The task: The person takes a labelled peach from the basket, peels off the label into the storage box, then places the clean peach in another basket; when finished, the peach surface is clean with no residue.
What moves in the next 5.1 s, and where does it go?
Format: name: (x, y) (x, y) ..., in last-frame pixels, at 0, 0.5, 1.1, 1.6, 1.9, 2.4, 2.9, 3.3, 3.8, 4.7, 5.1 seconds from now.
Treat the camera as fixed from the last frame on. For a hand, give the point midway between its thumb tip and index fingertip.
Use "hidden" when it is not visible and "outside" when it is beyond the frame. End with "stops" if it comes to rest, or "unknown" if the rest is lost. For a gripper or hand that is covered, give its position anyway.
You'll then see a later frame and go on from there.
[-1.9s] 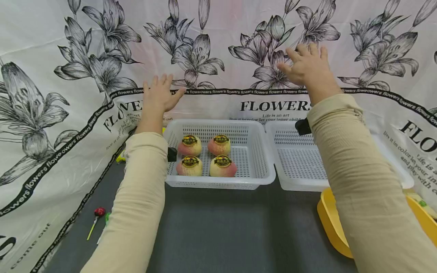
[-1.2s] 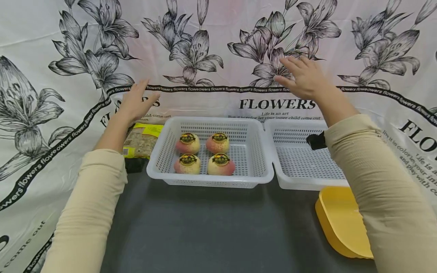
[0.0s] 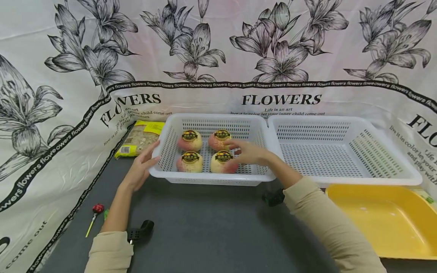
yellow and pink peach: (223, 163) (223, 162) (226, 150) (230, 157) (234, 195) (249, 211) stops
black and gold fruit label: (223, 156) (223, 156) (229, 143) (236, 150) (239, 187) (252, 205) (251, 204) (250, 203) (251, 204) stops
left hand: (165, 148) (163, 152) (163, 152) (163, 151) (163, 151) (162, 150) (132, 129) (216, 162) (252, 204) (252, 209) (252, 208)
right hand: (228, 152) (224, 159) (229, 147) (233, 156) (236, 191) (249, 208) (250, 206) (250, 206) (252, 205) (261, 198) (263, 197)

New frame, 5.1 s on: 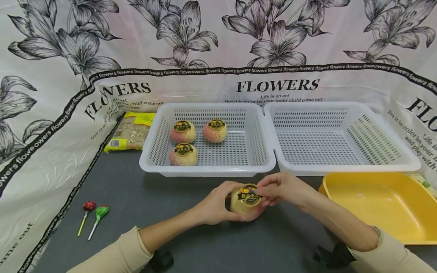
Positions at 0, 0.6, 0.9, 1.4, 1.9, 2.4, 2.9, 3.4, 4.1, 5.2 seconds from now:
black and gold fruit label: (250, 195) (325, 183) (345, 193) (340, 200) stops
right hand: (260, 189) (331, 182) (350, 191) (345, 199) (348, 190) (339, 180) (281, 187) (250, 195) (249, 194) (257, 188)

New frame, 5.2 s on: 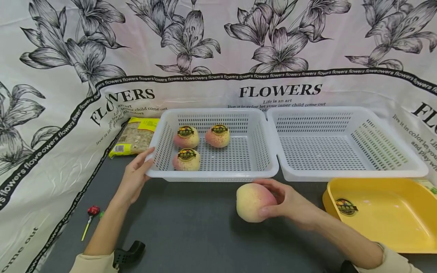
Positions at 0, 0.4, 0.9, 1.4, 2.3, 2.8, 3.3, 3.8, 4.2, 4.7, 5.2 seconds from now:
yellow and pink peach: (255, 202) (294, 136) (301, 132) (294, 140) stops
right hand: (260, 193) (299, 131) (303, 125) (295, 132) (296, 129) (317, 130) (317, 121) (284, 117) (246, 125) (213, 140) (192, 153)

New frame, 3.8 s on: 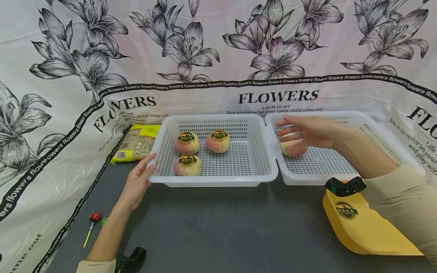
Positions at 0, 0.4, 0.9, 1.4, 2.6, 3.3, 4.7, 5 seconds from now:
yellow and pink peach: (187, 165) (187, 165) (187, 165) (187, 166) (210, 158) (240, 216) (245, 221) (245, 220)
black and gold fruit label: (188, 160) (188, 160) (188, 160) (187, 160) (216, 151) (245, 208) (250, 216) (250, 215)
right hand: (281, 122) (245, 130) (213, 145) (193, 158) (216, 154) (244, 209) (248, 214) (248, 214)

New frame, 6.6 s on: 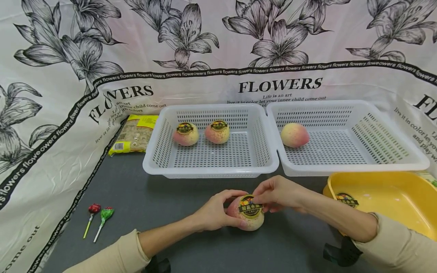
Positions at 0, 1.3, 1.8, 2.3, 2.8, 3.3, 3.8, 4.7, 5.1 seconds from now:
black and gold fruit label: (251, 206) hidden (359, 221) stops
left hand: (250, 207) (249, 207) (249, 207) (250, 207) (249, 207) (250, 207) (250, 207) (216, 157) (155, 129)

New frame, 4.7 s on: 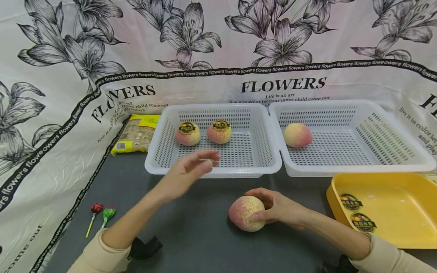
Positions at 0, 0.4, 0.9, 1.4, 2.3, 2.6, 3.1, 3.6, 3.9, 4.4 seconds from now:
yellow and pink peach: (247, 213) (247, 213) (248, 214) (254, 208) (312, 146) (306, 155) (303, 152) stops
left hand: (219, 158) (158, 129) (159, 149) stops
right hand: (252, 204) (251, 204) (252, 204) (259, 196) (317, 139) (309, 147) (306, 144) (308, 144) (321, 137) (312, 99)

